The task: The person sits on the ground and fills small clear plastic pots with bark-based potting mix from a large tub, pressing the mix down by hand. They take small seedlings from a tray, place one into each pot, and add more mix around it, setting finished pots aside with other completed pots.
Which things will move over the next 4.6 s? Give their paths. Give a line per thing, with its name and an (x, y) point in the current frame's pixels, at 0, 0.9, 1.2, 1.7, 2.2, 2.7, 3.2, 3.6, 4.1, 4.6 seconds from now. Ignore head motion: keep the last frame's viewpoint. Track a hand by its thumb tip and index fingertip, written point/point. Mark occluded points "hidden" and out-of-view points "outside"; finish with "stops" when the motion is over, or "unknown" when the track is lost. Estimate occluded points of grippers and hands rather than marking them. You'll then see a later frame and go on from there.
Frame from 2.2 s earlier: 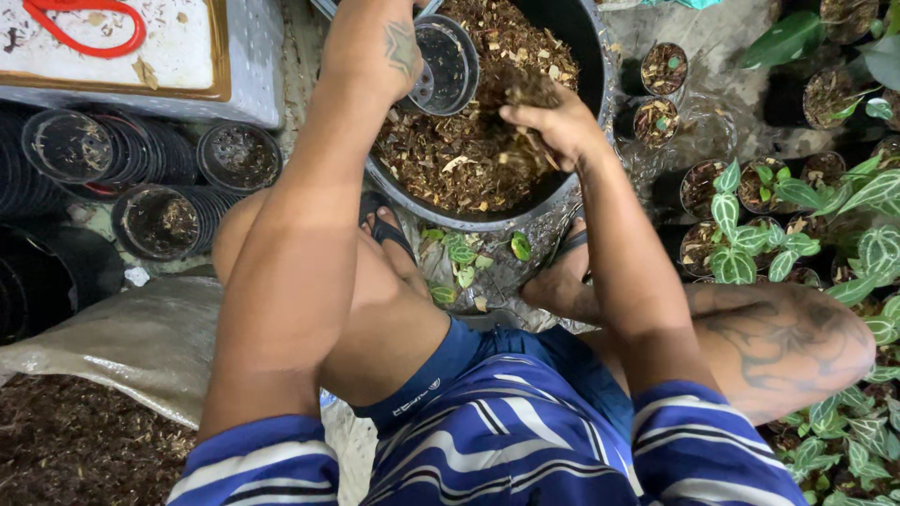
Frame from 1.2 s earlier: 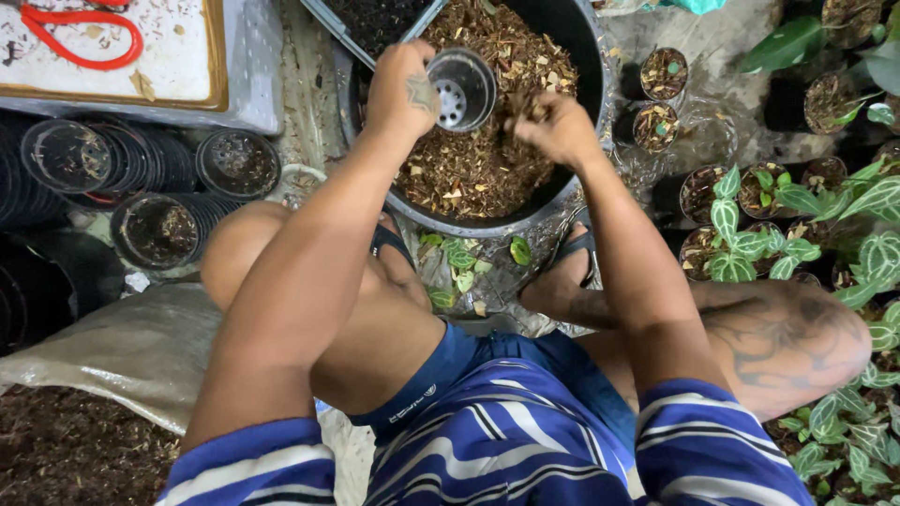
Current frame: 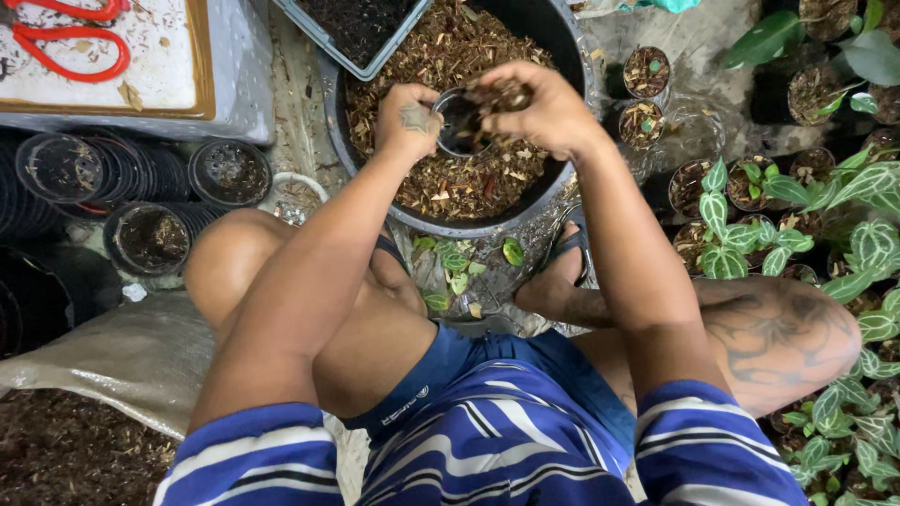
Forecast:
left hand: (438, 118)/(439, 101) (440, 116)/(441, 98) (471, 144)/(455, 86) (480, 170)/(467, 84) (484, 172)/(474, 89) (541, 32)/(556, 55) (566, 65)/(555, 63) (554, 148)/(555, 109) (500, 76)/(504, 45) (515, 66)/(517, 32)
right hand: (490, 126)/(485, 85) (505, 118)/(507, 95) (518, 169)/(527, 133) (515, 141)/(511, 113) (512, 124)/(518, 106) (551, 103)/(574, 50) (551, 110)/(538, 72) (482, 48)/(491, 41) outside outside

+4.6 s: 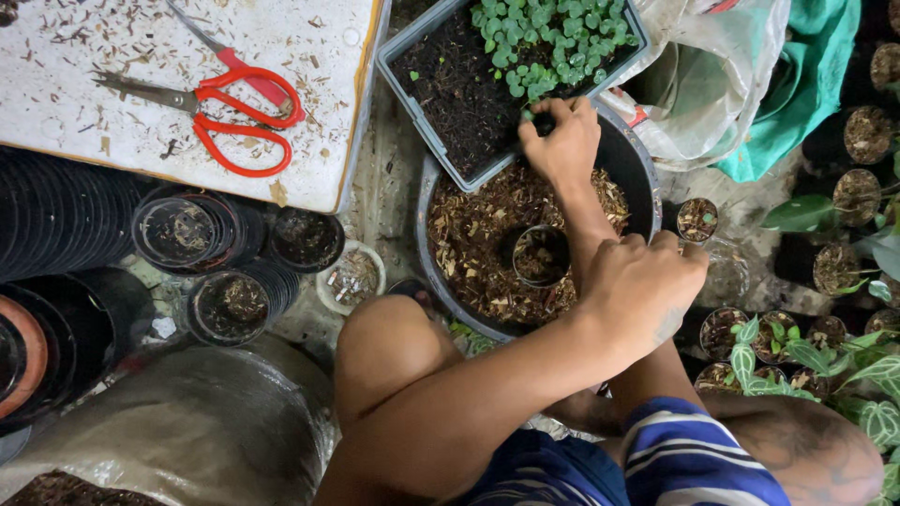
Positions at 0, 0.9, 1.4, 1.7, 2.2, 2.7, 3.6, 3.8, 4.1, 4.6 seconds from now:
small green seedling: (527, 115) hidden hidden hidden hidden hidden (584, 270) (582, 267) (579, 270) (548, 244)
left hand: (676, 287)/(681, 257) (680, 285)/(688, 263) (679, 291)/(689, 261) (682, 290)/(688, 265) (680, 276)/(675, 258) (615, 235)/(602, 197) (600, 296)/(595, 279) (594, 294)/(589, 278) (597, 296)/(592, 283) (569, 273)/(561, 264)
right hand: (523, 121)/(539, 112) (523, 105)/(537, 108) (528, 105)/(537, 115) (530, 114)/(538, 128) (586, 147)/(583, 156) (635, 241)/(627, 242) (614, 309)/(625, 303) (611, 309)/(624, 306) (607, 309)/(626, 297) (575, 329)/(620, 269)

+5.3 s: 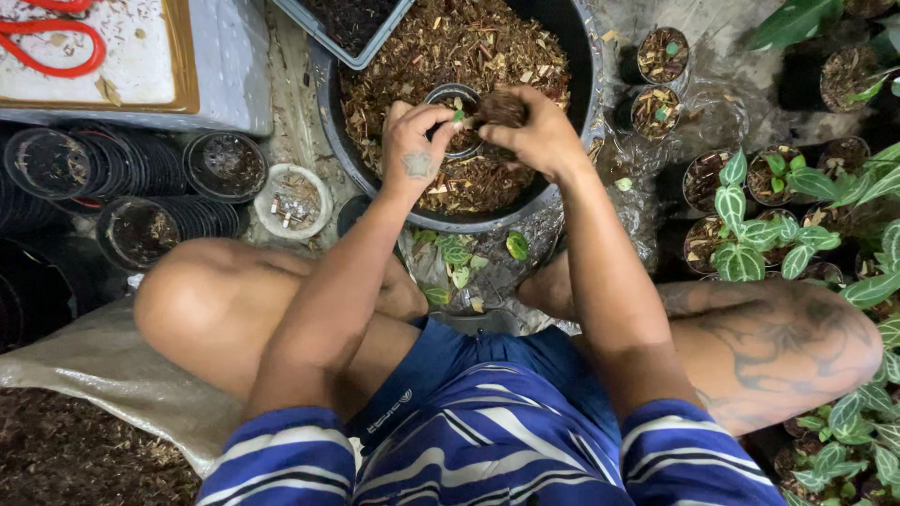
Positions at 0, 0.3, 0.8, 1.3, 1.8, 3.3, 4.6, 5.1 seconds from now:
left hand: (460, 126)/(455, 119) (459, 133)/(457, 127) (456, 134)/(454, 125) (459, 124)/(451, 114) (458, 123)/(449, 114) (454, 126)/(448, 120) (434, 128)/(447, 115) (448, 136)/(447, 119)
right hand: (485, 135)/(502, 94) (474, 125)/(453, 79) (450, 110)/(430, 90) (487, 170)/(495, 130) (489, 158)/(478, 100) (497, 96)/(498, 78) (455, 167)/(444, 135) (469, 142)/(471, 130)

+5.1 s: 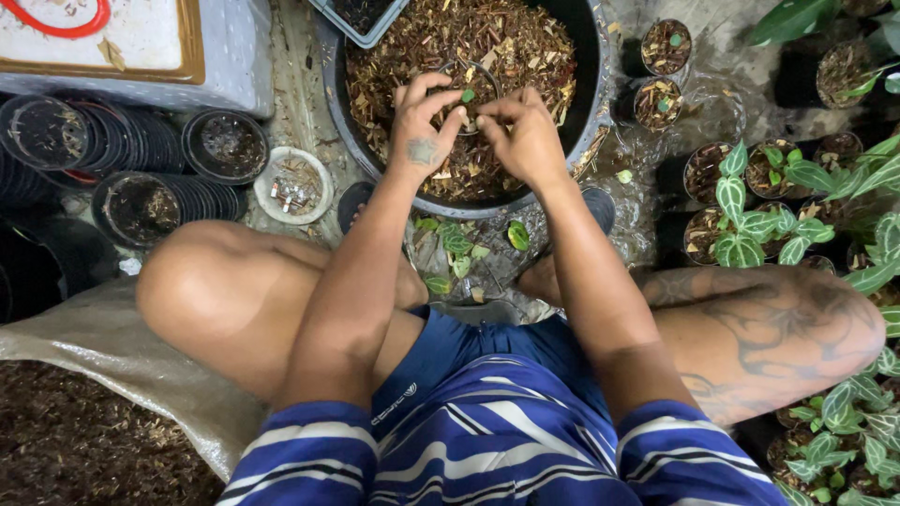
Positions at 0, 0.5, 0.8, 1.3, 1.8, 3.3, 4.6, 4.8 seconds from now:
left hand: (461, 114)/(460, 95) (462, 106)/(462, 92) (474, 109)/(465, 96) (473, 104)/(465, 93) (473, 109)/(470, 97) (441, 90)/(435, 78) (461, 119)/(461, 89) (461, 118)/(458, 82)
right hand: (483, 119)/(485, 106) (492, 104)/(494, 94) (495, 174)/(519, 123) (515, 128)/(523, 105) (490, 81)/(477, 39) (493, 140)/(523, 97) (501, 104)/(483, 69) (495, 108)/(478, 80)

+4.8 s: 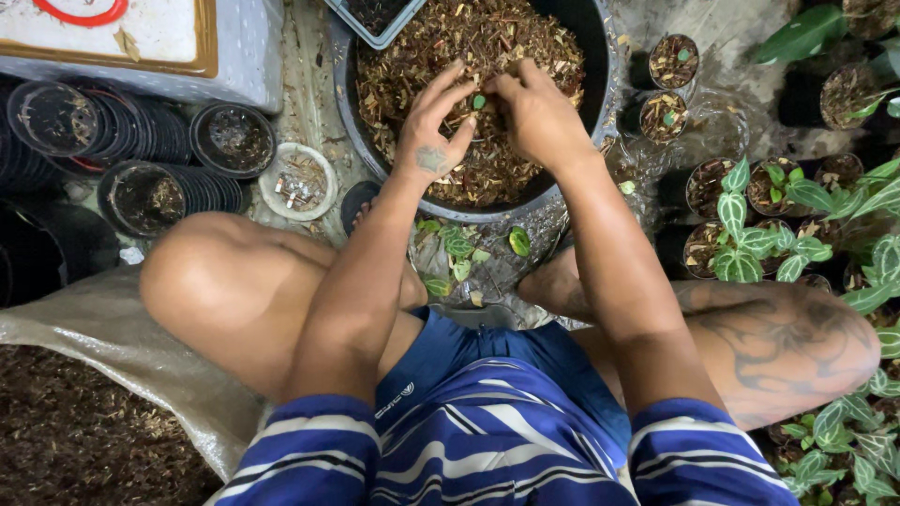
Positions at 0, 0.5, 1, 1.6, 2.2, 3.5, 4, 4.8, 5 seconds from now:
small plastic pot: (474, 108) (474, 108) (474, 108) (480, 106) (482, 101) (532, 145) (518, 123) (506, 159) (506, 155)
small green seedling: (478, 101) (478, 101) (472, 99) (482, 101) (484, 100) (537, 143) (526, 116) (510, 160) (512, 155)
left hand: (470, 123)/(470, 88) (448, 119)/(437, 75) (471, 111)/(467, 92) (472, 113)/(470, 95) (470, 111)/(460, 76) (526, 125)/(520, 113) (508, 113)/(506, 104) (519, 107)/(511, 111) (489, 68)/(468, 55)
right hand: (505, 114)/(490, 86) (507, 135)/(491, 117) (500, 140)/(488, 107) (500, 121)/(500, 101) (518, 82)/(509, 84) (592, 122)/(584, 118) (583, 116)/(565, 116) (551, 136)/(544, 129) (553, 132)/(545, 125)

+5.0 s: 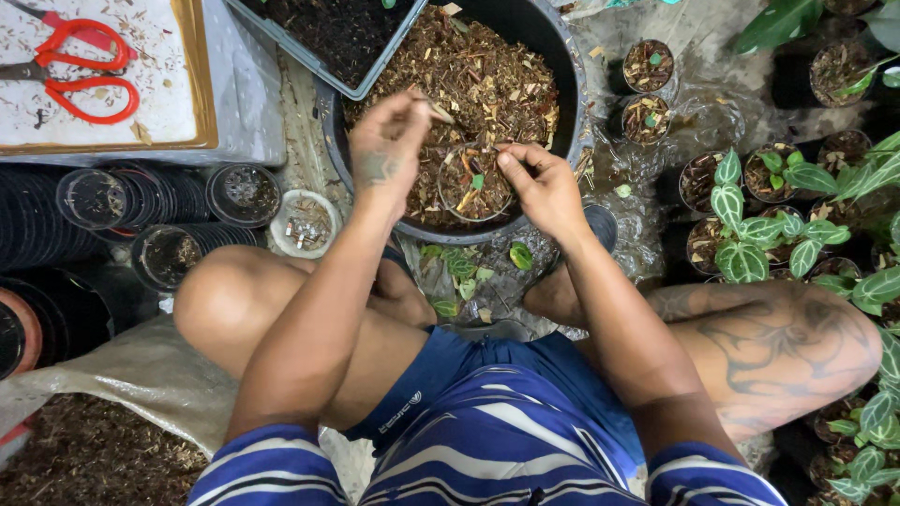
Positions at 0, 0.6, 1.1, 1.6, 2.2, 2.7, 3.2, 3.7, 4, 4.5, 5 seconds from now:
small plastic pot: (475, 181) (482, 190) (466, 148) (435, 130) (448, 135) (457, 149) (474, 175) (474, 168) (471, 152) (457, 155) (453, 152)
small green seedling: (477, 181) (486, 191) (465, 143) (437, 126) (452, 131) (461, 145) (476, 176) (473, 171) (470, 149) (457, 154) (461, 152)
left hand: (431, 114)/(415, 104) (468, 165)/(463, 158) (433, 138)/(436, 141) (406, 137)/(404, 138) (416, 139)/(411, 136) (429, 151)/(425, 145) (448, 164)/(448, 154) (443, 153)/(446, 145) (452, 161)/(446, 144) (448, 158)/(432, 131) (445, 154)/(422, 127)
right hand: (502, 160)/(497, 153) (497, 158)/(507, 167) (519, 146)/(498, 138) (470, 222)/(489, 190) (490, 163)/(490, 131) (475, 172)/(472, 151) (495, 165)/(478, 133) (496, 151)/(499, 126) (494, 145)/(497, 122) (474, 163)/(483, 133) (452, 182)/(480, 134)

